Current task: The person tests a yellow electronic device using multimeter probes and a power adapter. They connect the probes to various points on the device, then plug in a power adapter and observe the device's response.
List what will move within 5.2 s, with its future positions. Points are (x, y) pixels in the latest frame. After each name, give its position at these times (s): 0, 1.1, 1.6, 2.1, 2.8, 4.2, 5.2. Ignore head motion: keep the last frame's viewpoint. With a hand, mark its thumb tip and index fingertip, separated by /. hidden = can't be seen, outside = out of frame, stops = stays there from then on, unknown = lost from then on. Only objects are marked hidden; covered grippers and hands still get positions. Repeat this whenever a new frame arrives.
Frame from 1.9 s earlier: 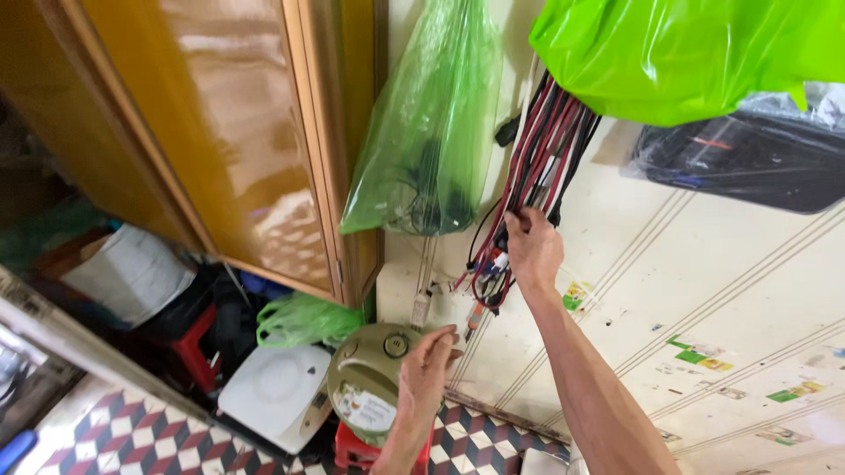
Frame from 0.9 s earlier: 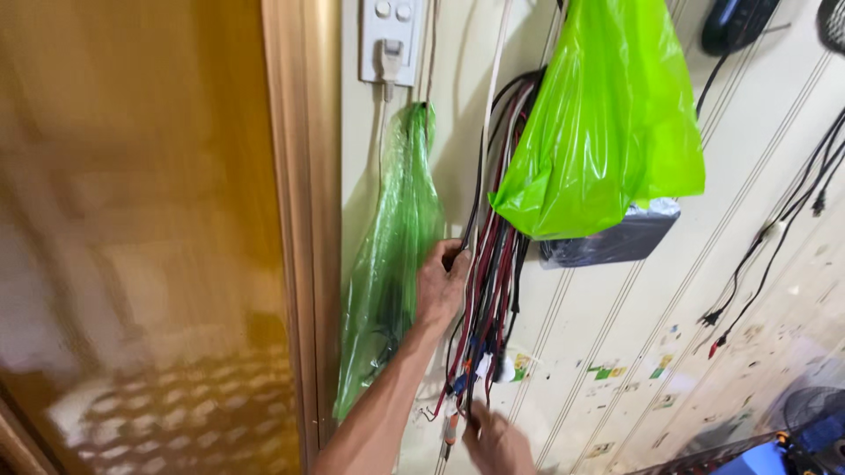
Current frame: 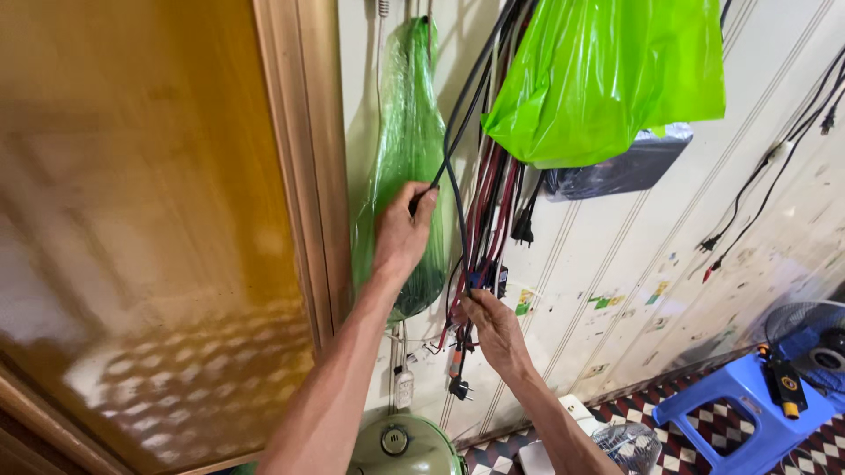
black power cord with plug: hidden hidden hidden hidden hidden (638, 101) (625, 17)
long black cable with connector: (458, 112) (415, 200) (397, 188) (386, 195) (399, 219) (462, 124) (462, 124)
left hand: (433, 193)/(430, 191) (388, 308)/(383, 301) (373, 307)/(369, 302) (370, 294)/(365, 288) (406, 327)/(396, 316) (462, 236)/(451, 215) (590, 123)/(591, 103)
right hand: (466, 299)/(457, 303) (416, 296)/(414, 297) (455, 238)/(456, 217) (447, 180)/(459, 177) (453, 215)/(473, 195) outside outside

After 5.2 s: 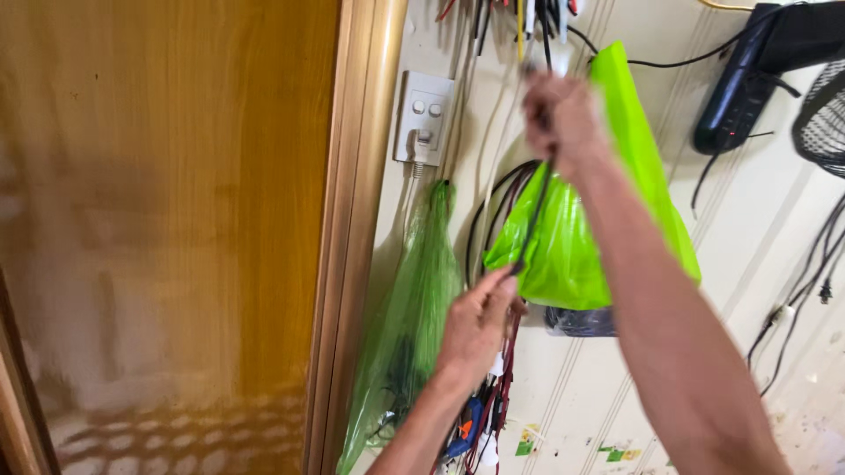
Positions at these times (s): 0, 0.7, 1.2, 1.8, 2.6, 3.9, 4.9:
black power cord with plug: (539, 211) outside outside outside outside outside outside
left hand: (513, 281)/(520, 264) outside outside outside outside outside outside
right hand: (541, 82)/(535, 94) outside unknown

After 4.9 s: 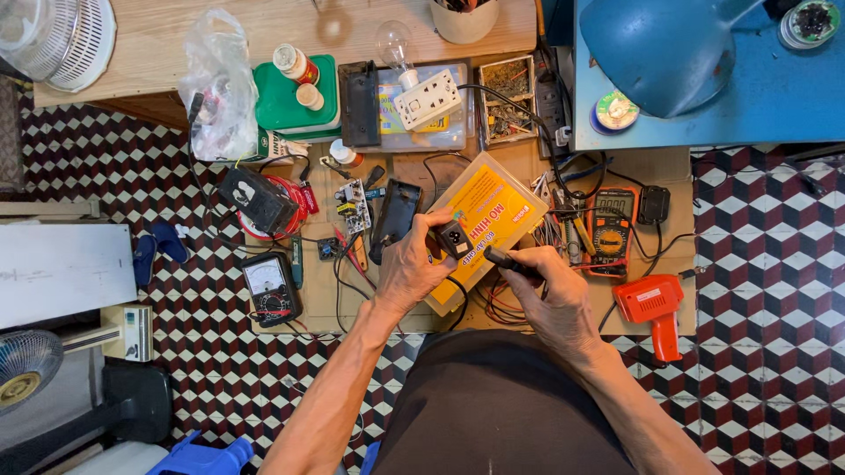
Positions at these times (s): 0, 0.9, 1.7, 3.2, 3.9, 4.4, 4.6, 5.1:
black power cord with plug: (518, 268) (520, 236) (521, 235) (525, 235) (513, 240) (515, 241) (525, 248) (480, 313)
black power adapter with white label: (448, 240) (464, 224) (461, 223) (443, 224) (445, 229) (450, 231) (461, 228) (461, 228)
left hand: (459, 256)/(444, 221) (470, 250)/(468, 211) (468, 248)/(475, 209) (459, 244)/(439, 197) (463, 251)/(445, 201) (477, 254)/(481, 200) (486, 274)/(473, 274) (558, 429)/(515, 394)
right hand: (506, 275)/(512, 257) (513, 249)/(520, 235) (511, 249)/(510, 232) (518, 247)/(515, 238) (509, 251)/(506, 240) (513, 253)/(512, 243) (527, 255)/(516, 249) (509, 304)/(472, 318)

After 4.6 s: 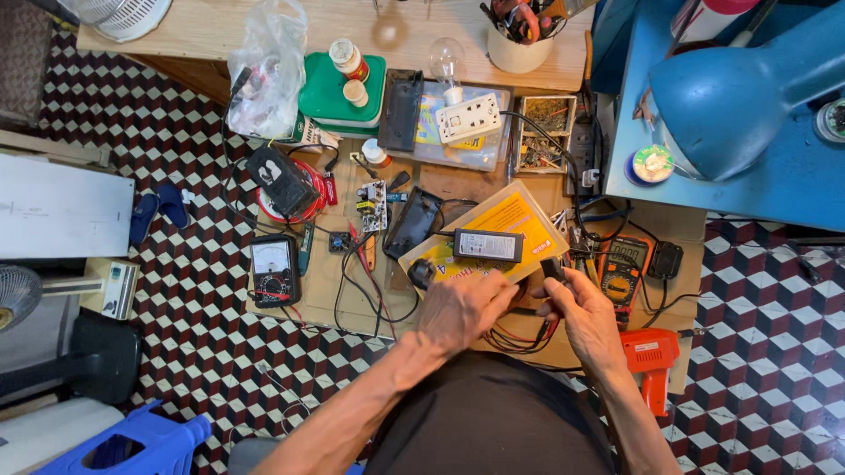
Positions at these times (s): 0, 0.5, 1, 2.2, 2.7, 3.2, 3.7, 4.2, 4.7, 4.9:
black power cord with plug: (554, 273) (508, 328) (562, 385) (697, 357) outside outside (822, 117) (834, 173) stops
yellow plastic box: (483, 248) (483, 248) (483, 248) (483, 248) (483, 248) (483, 248) (483, 248) (501, 248) (490, 251) (477, 248)
left hand: (513, 292)/(499, 290) (566, 455)/(526, 414) (510, 439)/(526, 378) (588, 334)/(584, 350) outside (649, 286)/(647, 259) (423, 260)/(415, 237) (481, 265)/(479, 212) (490, 268)/(469, 238) (480, 263)/(458, 235)
right hand: (552, 281)/(540, 274) (530, 326)/(489, 333) (596, 388)/(578, 362) (686, 444)/(669, 426) (765, 397)/(761, 384) outside outside (710, 261)/(749, 242) (501, 297)/(521, 268) (487, 290)/(513, 257)

